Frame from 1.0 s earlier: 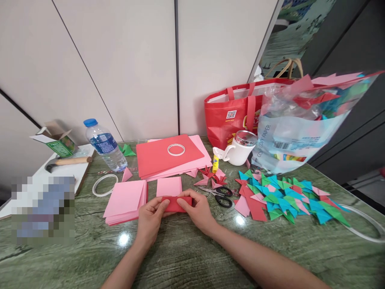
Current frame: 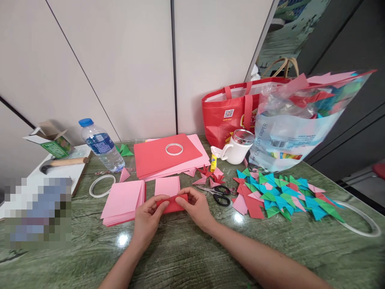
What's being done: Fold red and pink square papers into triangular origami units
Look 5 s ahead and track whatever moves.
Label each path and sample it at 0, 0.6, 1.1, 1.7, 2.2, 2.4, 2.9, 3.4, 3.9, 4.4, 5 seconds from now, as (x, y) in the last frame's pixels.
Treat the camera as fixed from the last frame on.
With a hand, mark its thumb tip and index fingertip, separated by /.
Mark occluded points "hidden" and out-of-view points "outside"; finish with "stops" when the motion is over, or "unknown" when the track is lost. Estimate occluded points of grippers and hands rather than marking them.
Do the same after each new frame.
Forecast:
small red origami paper: (173, 205) (175, 203) (174, 203) (170, 200) (172, 203) (173, 202) (173, 201) (175, 198) (176, 198) (171, 193) (170, 197)
left hand: (169, 202)/(170, 199) (169, 202)/(169, 198) (168, 201)/(168, 197) (165, 199)/(164, 195) (173, 205)/(169, 194) (177, 207)/(175, 204) (176, 206)/(173, 202) (172, 203)/(174, 203) (167, 198)/(170, 189) (165, 195)/(161, 188) (168, 198)/(157, 181)
right hand: (176, 199)/(178, 196) (172, 209)/(174, 197) (171, 209)/(176, 201) (173, 205)/(176, 195) (176, 201)/(176, 200) (177, 199)/(177, 199) (178, 198)/(178, 197) (179, 196)/(179, 194) (179, 195)/(180, 194) (179, 197)/(174, 195) (175, 204)/(173, 192)

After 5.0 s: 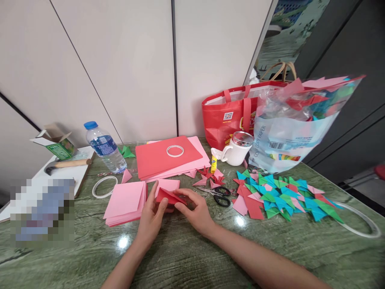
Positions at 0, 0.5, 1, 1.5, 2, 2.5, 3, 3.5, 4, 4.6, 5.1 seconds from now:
small red origami paper: (171, 197) (173, 197) (174, 190) (171, 190) (171, 191) (172, 191) (172, 191) (172, 192) (172, 192) (173, 193) (170, 193)
left hand: (170, 198)/(159, 182) (164, 198)/(168, 194) (173, 210)/(182, 202) (171, 202)/(167, 190) (171, 201)/(168, 189) (172, 203)/(172, 193) (173, 202)/(172, 194) (173, 202)/(173, 195) (173, 202)/(174, 196) (174, 203)/(174, 196) (170, 200)/(169, 194)
right hand: (176, 204)/(174, 192) (187, 192)/(182, 192) (185, 193)/(180, 192) (175, 207)/(176, 196) (176, 205)/(179, 199) (176, 204)/(173, 201) (175, 203)/(174, 199) (176, 203)/(176, 200) (176, 204)/(173, 203) (178, 206)/(181, 198) (181, 204)/(176, 201)

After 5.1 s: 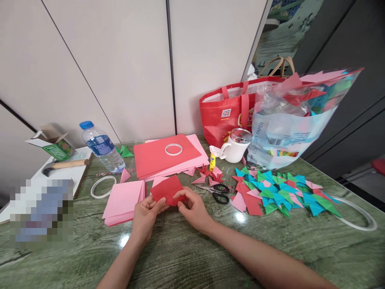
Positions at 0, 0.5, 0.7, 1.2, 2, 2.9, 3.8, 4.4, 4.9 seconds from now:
left hand: (168, 199)/(167, 193) (164, 196)/(165, 192) (163, 196)/(159, 182) (166, 198)/(166, 190) (168, 200)/(168, 191) (175, 205)/(172, 193) (173, 204)/(171, 193) (168, 200)/(165, 189) (165, 198)/(159, 181)
right hand: (180, 203)/(174, 199) (180, 198)/(174, 195) (179, 197)/(174, 195) (181, 196)/(172, 196) (172, 204)/(175, 199) (175, 200)/(179, 199) (175, 203)/(177, 199) (184, 196)/(178, 193) (179, 197)/(176, 191)

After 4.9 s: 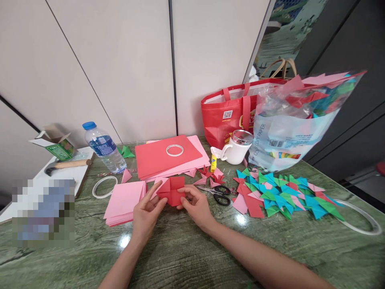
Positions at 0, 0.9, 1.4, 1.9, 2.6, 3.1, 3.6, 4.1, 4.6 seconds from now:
left hand: (166, 199)/(161, 181) (166, 198)/(167, 187) (172, 203)/(173, 189) (175, 205)/(173, 190) (175, 206)/(173, 190) (175, 207)/(174, 190) (177, 208)/(174, 192) (177, 208)/(176, 195) (174, 205)/(172, 192)
right hand: (180, 198)/(177, 192) (172, 210)/(169, 208) (174, 203)/(178, 202) (175, 201)/(180, 202) (176, 201)/(179, 202) (177, 200)/(179, 201) (176, 200)/(179, 201) (176, 200)/(179, 201) (176, 204)/(179, 195)

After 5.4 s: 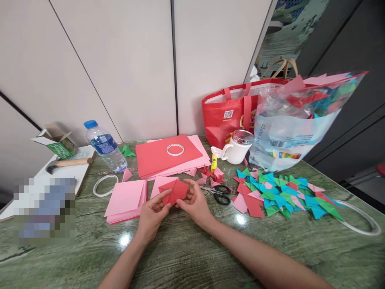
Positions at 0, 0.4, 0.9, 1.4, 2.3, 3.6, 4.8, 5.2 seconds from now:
left hand: (174, 203)/(171, 189) (173, 204)/(171, 189) (170, 201)/(166, 185) (165, 196)/(164, 185) (168, 199)/(167, 188) (173, 205)/(170, 187) stops
right hand: (177, 201)/(184, 182) (182, 196)/(181, 184) (182, 194)/(184, 187) (181, 195)/(175, 196) (170, 219)/(170, 206) (175, 202)/(180, 197) (177, 200)/(177, 194) (176, 199)/(177, 195)

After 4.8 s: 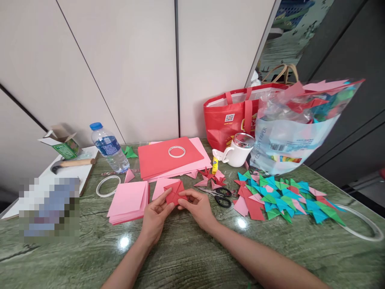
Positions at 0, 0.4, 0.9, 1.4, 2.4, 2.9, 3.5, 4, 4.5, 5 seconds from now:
small red origami paper: (174, 193) (174, 194) (173, 193) (172, 192) (175, 204) (177, 206) (176, 200) (176, 194) stops
left hand: (175, 204)/(171, 188) (175, 204)/(171, 188) (174, 204)/(170, 188) (171, 201)/(167, 186) (172, 200)/(170, 197) (175, 207)/(179, 206) (169, 207)/(175, 202) (172, 206)/(174, 199) (174, 205)/(175, 205) (175, 204)/(168, 190)
right hand: (179, 201)/(179, 196) (178, 201)/(178, 197) (177, 204)/(178, 196) (180, 199)/(177, 194) (180, 202)/(178, 193) (180, 203)/(178, 204) (184, 200)/(179, 197) (182, 202)/(177, 199) (180, 204)/(179, 203) (180, 202)/(185, 190)

